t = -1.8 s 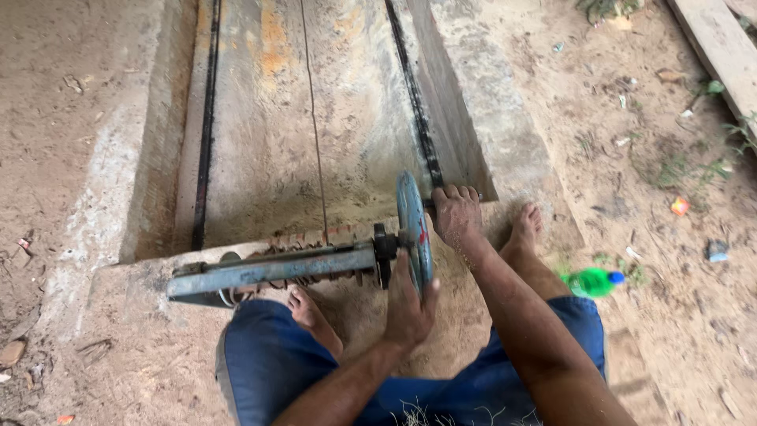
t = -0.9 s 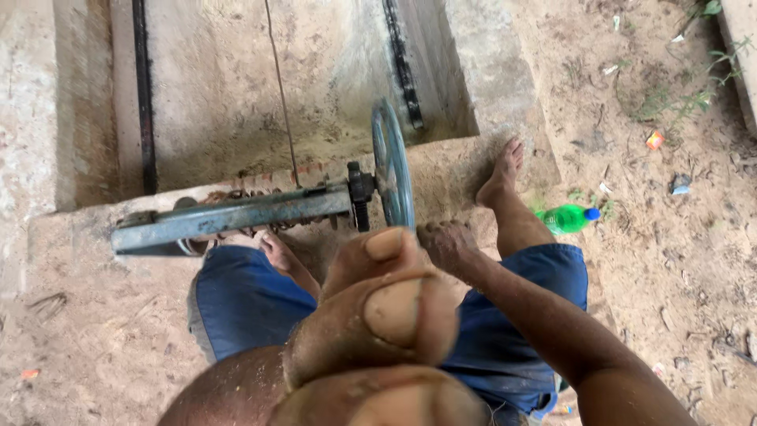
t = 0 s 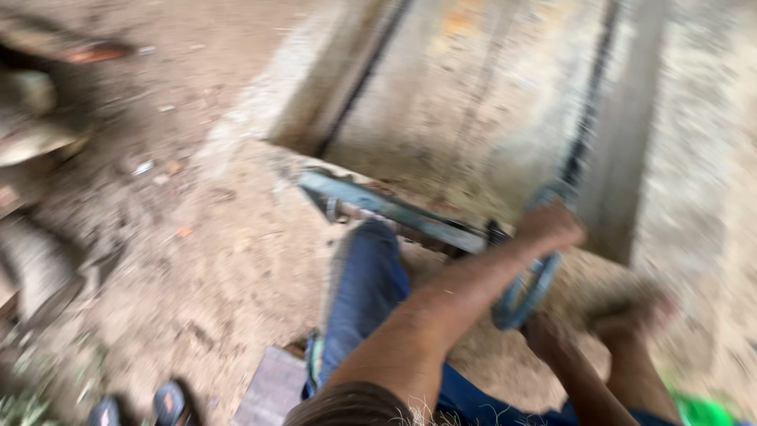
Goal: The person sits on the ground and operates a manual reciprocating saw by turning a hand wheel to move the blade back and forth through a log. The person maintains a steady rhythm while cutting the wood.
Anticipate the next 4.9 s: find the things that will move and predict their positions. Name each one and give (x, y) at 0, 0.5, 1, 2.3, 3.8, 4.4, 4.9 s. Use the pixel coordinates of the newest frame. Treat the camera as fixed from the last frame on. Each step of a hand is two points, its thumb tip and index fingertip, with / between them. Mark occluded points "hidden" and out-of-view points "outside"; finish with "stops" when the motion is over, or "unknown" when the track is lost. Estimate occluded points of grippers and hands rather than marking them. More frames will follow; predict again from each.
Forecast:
left hand: (570, 235)/(563, 238) (553, 259)/(544, 231) (559, 303)/(544, 264) (528, 285)/(530, 280) (577, 218)/(554, 221) (570, 252)/(549, 256) (567, 273)/(553, 242)
right hand: (525, 325)/(526, 324) (561, 276)/(565, 284) (571, 204)/(571, 205) (561, 229)/(583, 213) (572, 294)/(543, 285) (566, 292)/(539, 290) (595, 228)/(571, 239)

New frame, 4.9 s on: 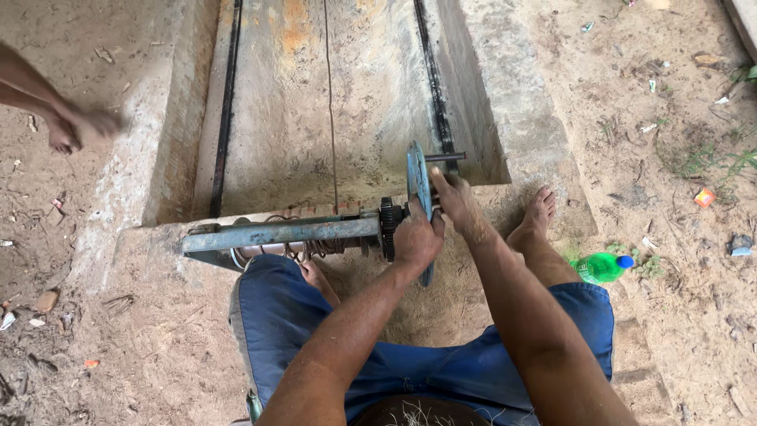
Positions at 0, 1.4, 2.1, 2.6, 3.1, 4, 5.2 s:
blue metal hand wheel with crank handle: (421, 213) (424, 212) (418, 204) (422, 209) (416, 213) (414, 202) (423, 192)
left hand: (437, 213)/(415, 193) (442, 265)/(418, 234) (403, 222)/(408, 226) (439, 168)/(412, 170) (437, 210)/(406, 195) (439, 250)/(428, 231) (408, 181)/(410, 183)
right hand: (439, 165)/(432, 182) (420, 184)/(429, 164) (413, 252)/(423, 244) (415, 275)/(418, 267) (441, 261)/(445, 254) (400, 165)/(408, 162) (419, 238)/(425, 234)

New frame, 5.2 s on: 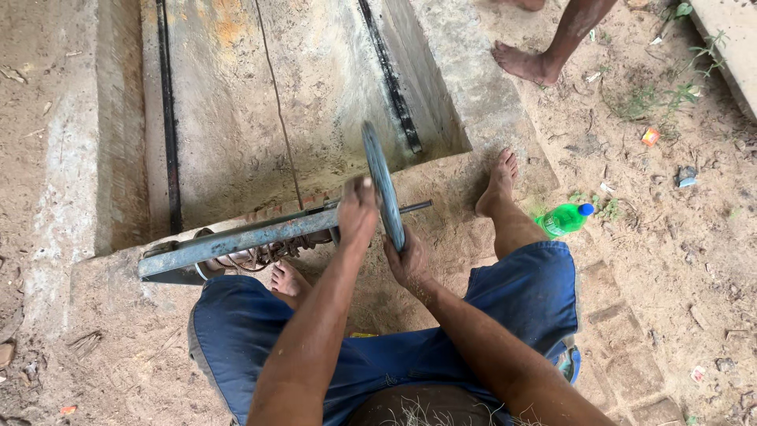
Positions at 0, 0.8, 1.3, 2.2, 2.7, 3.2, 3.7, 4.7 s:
blue metal hand wheel with crank handle: (383, 188) (387, 193) (385, 191) (401, 187) (405, 169) (404, 178) (394, 181) (382, 189)
left hand: (365, 180)/(368, 181) (405, 192)/(374, 182) (409, 203)/(387, 197) (429, 230)/(403, 211) (381, 164)/(380, 160) (411, 133)/(395, 152) (406, 161)/(379, 155) (416, 252)/(400, 237)
right hand: (386, 236)/(393, 230) (410, 268)/(404, 256) (394, 169)/(398, 168) (393, 164)/(399, 159) (402, 180)/(412, 157) (406, 220)/(418, 192) (395, 236)/(399, 225) (402, 163)/(412, 168)

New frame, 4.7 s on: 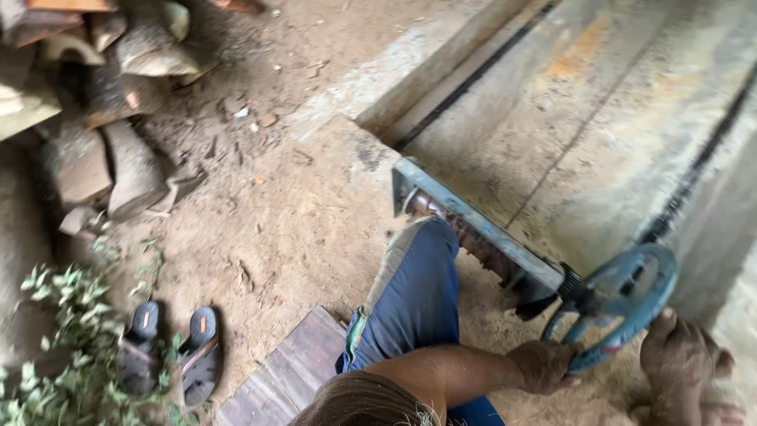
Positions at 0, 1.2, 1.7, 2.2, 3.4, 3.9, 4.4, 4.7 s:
blue metal hand wheel with crank handle: (610, 309) (631, 326) (638, 321) (648, 321) (633, 322) (648, 307) (633, 310) (633, 314)
left hand: (576, 381)/(573, 354) (681, 327)/(641, 316) (657, 343)/(626, 328) (624, 373)/(610, 330) (685, 326)/(649, 325) (646, 357)/(624, 328) (604, 378)/(598, 337) (589, 383)/(596, 349)
right hand: (668, 318)/(662, 328) (591, 380)/(594, 375) (646, 365)/(645, 363) (660, 290)/(664, 291) (556, 362)/(569, 360) (614, 359)/(605, 364) (643, 292)/(632, 298) (632, 313)/(633, 316)

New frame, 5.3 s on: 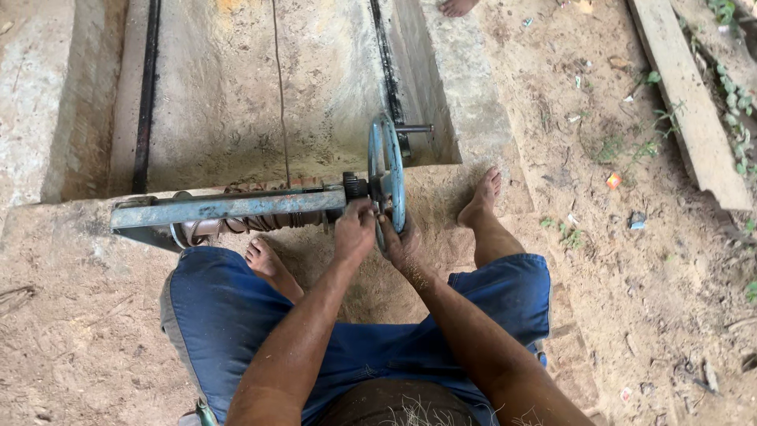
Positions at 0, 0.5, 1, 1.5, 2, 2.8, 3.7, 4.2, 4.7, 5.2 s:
left hand: (368, 212)/(370, 203) (398, 163)/(380, 156) (409, 183)/(386, 160) (410, 196)/(386, 168) (410, 201)/(387, 173) (415, 202)/(392, 176) stops
right hand: (381, 214)/(386, 208) (383, 218)/(387, 208) (382, 228)/(390, 208) (381, 235)/(383, 224) (383, 234)/(384, 224) (384, 235)/(386, 226) (384, 238)/(388, 230) (386, 240)/(388, 234) stops

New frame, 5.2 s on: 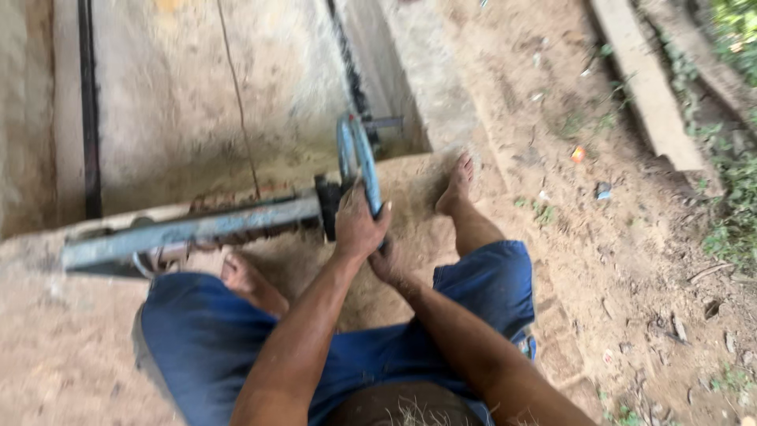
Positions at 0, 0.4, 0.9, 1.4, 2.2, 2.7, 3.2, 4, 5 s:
blue metal hand wheel with crank handle: (360, 181) (377, 221) (373, 179) (357, 170) (351, 175) (356, 171) (357, 172) (351, 177) (350, 173)
left hand: (390, 203)/(363, 175) (398, 195)/(372, 178) (394, 165)/(376, 175) (386, 190)/(358, 177) (375, 255)/(371, 245) (358, 132)/(343, 136) (377, 168)/(354, 158) (380, 217)/(357, 192) (325, 152)/(327, 155)
right hand: (365, 241)/(367, 234) (377, 242)/(377, 234) (368, 252)/(368, 242) (408, 164)/(408, 160) (354, 189)/(366, 179) (359, 206)/(372, 204) (355, 233)/(358, 226) (356, 154)/(368, 146) (347, 197)/(356, 194)

